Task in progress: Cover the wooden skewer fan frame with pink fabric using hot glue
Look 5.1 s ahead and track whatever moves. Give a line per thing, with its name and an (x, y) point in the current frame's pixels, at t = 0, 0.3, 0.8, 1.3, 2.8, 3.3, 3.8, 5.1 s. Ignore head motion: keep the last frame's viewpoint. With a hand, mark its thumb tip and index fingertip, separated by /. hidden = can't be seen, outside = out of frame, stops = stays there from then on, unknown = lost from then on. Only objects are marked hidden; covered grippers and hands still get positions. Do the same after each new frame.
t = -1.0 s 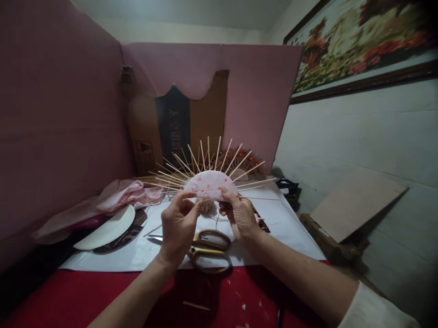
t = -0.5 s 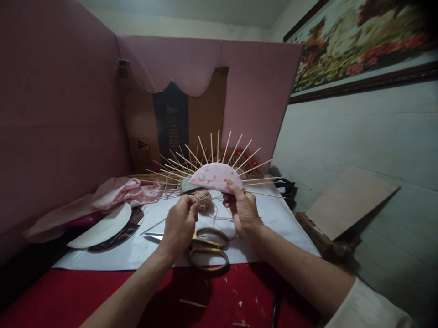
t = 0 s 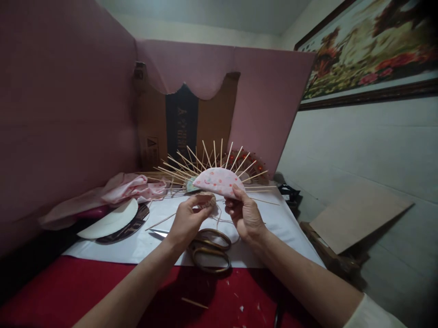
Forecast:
pink fabric-covered skewer fan: (219, 180) (209, 185) (209, 185) (201, 189) (193, 190) (200, 187) (197, 189) (191, 192)
left hand: (215, 206)/(215, 198) (207, 195)/(210, 194) (210, 199)/(210, 201) (208, 198)/(210, 203) (197, 194)/(196, 195) (205, 196)/(207, 198) (218, 212)/(215, 211) (221, 208)/(221, 209)
right hand: (233, 187)/(233, 190) (226, 192)/(225, 193) (226, 193)/(225, 196) (223, 193)/(218, 203) (219, 196)/(214, 204) (222, 195)/(221, 202) (221, 195)/(219, 204) (216, 198)/(213, 207)

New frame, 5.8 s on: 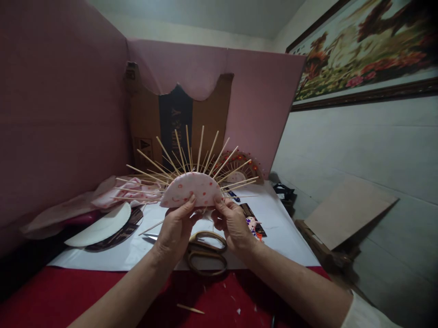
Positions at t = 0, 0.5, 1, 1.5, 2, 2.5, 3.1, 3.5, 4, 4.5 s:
pink fabric-covered skewer fan: (192, 190) (186, 188) (171, 183) (188, 189) (165, 181) (170, 182) (174, 186) (178, 185) (175, 186) (169, 188)
left hand: (196, 197)/(197, 195) (196, 195)/(192, 193) (179, 188)/(176, 188) (193, 193)/(193, 191) (172, 184)/(170, 184) (177, 187)/(173, 188) (178, 191)/(176, 187) (181, 190)/(178, 188) (178, 190)/(175, 187) (180, 190)/(175, 189)
right hand: (216, 196)/(216, 206) (214, 196)/(212, 207) (233, 186)/(233, 202) (198, 212)/(201, 211) (231, 190)/(231, 195) (227, 193)/(228, 198) (217, 199)/(218, 204) (214, 199)/(215, 205) (243, 191)/(244, 197) (306, 169)/(307, 171)

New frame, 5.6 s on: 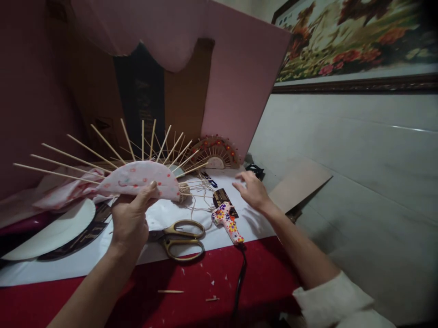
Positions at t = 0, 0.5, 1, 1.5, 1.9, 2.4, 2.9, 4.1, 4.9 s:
pink fabric-covered skewer fan: (139, 179) (158, 183) (174, 186) (171, 185) (163, 175) (156, 188) (152, 194) (152, 202) (157, 204)
floral hot glue gun: (227, 220) (227, 209) (226, 209) (221, 207) (232, 178) hidden hidden hidden hidden
left hand: (157, 183)/(148, 183) (169, 195)/(168, 193) (175, 198)/(177, 182) (166, 192)/(171, 183) (153, 190)/(141, 174) (147, 205)/(138, 200) (141, 212)/(128, 208) (138, 220)/(124, 218) (139, 225)/(126, 222)
right hand: (231, 187)/(231, 181) (233, 214)/(229, 204) unknown

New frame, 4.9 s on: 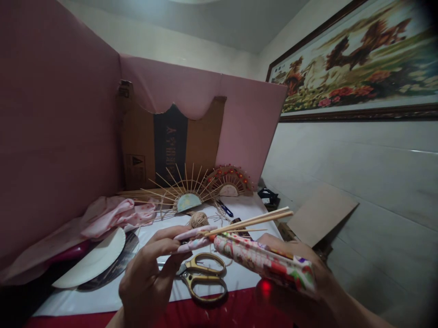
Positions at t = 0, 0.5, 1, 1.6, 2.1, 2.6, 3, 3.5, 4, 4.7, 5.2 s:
pink fabric-covered skewer fan: (196, 237) (196, 234) (197, 235) (196, 237) (196, 239) (197, 242) (196, 244) (196, 245) (196, 246) (194, 248) (194, 250)
floral hot glue gun: (264, 262) (274, 264) (268, 261) (269, 257) (270, 264) (272, 270) (273, 269) (273, 267) (279, 267) (272, 263) (272, 264)
right hand: (255, 283)/(246, 281) (261, 288)/(249, 265) (259, 282)/(262, 281) (262, 285)/(247, 281) (264, 281)/(266, 295) (268, 284)/(269, 296) (271, 287)/(274, 295) (269, 290)/(256, 288) (274, 293)/(251, 264) (269, 293)/(257, 284) (268, 288)/(255, 291)

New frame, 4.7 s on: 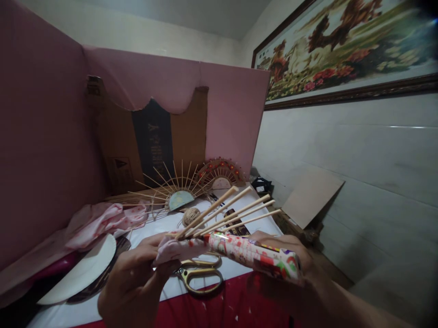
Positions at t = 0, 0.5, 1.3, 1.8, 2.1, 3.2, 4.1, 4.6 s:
pink fabric-covered skewer fan: (180, 247) (180, 249) (181, 247) (183, 238) (191, 230) (195, 232) (194, 236) (192, 236)
floral hot glue gun: (253, 254) (253, 254) (261, 251) (319, 264) (309, 263) (276, 260) (285, 272) (286, 270)
left hand: (171, 252)/(162, 259) (171, 255)/(160, 260) (171, 253)/(160, 258) (171, 248)/(164, 250) (175, 250)/(177, 247) (174, 250)/(184, 251) (172, 256)/(183, 258) (170, 256)/(182, 260)
right hand: (249, 285)/(237, 278) (249, 280)/(237, 284) (254, 278)/(240, 253) (274, 282)/(255, 257) unknown

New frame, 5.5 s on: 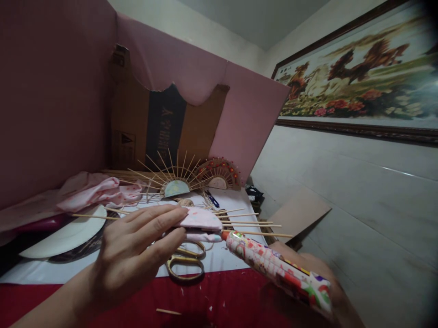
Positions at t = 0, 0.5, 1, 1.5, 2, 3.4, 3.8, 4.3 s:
pink fabric-covered skewer fan: (195, 221) (194, 220) (193, 218) (192, 208) (192, 204) (194, 207) (198, 216) (201, 220)
floral hot glue gun: (276, 267) (272, 266) (273, 255) (355, 222) (228, 228) hidden hidden hidden
left hand: (173, 235)/(184, 239) (172, 234)/(183, 236) (168, 230)/(182, 230) (175, 219)/(183, 214) (179, 211)/(183, 207) (188, 214)/(183, 201) (180, 222)/(187, 202) (187, 230)/(195, 213)
right hand: (265, 285)/(260, 272) (266, 283)/(260, 271) (261, 265)/(254, 251) (316, 226)/(301, 215) (234, 236)/(232, 227) (209, 208)/(211, 187) (210, 213)/(208, 210) (213, 220)/(211, 222)

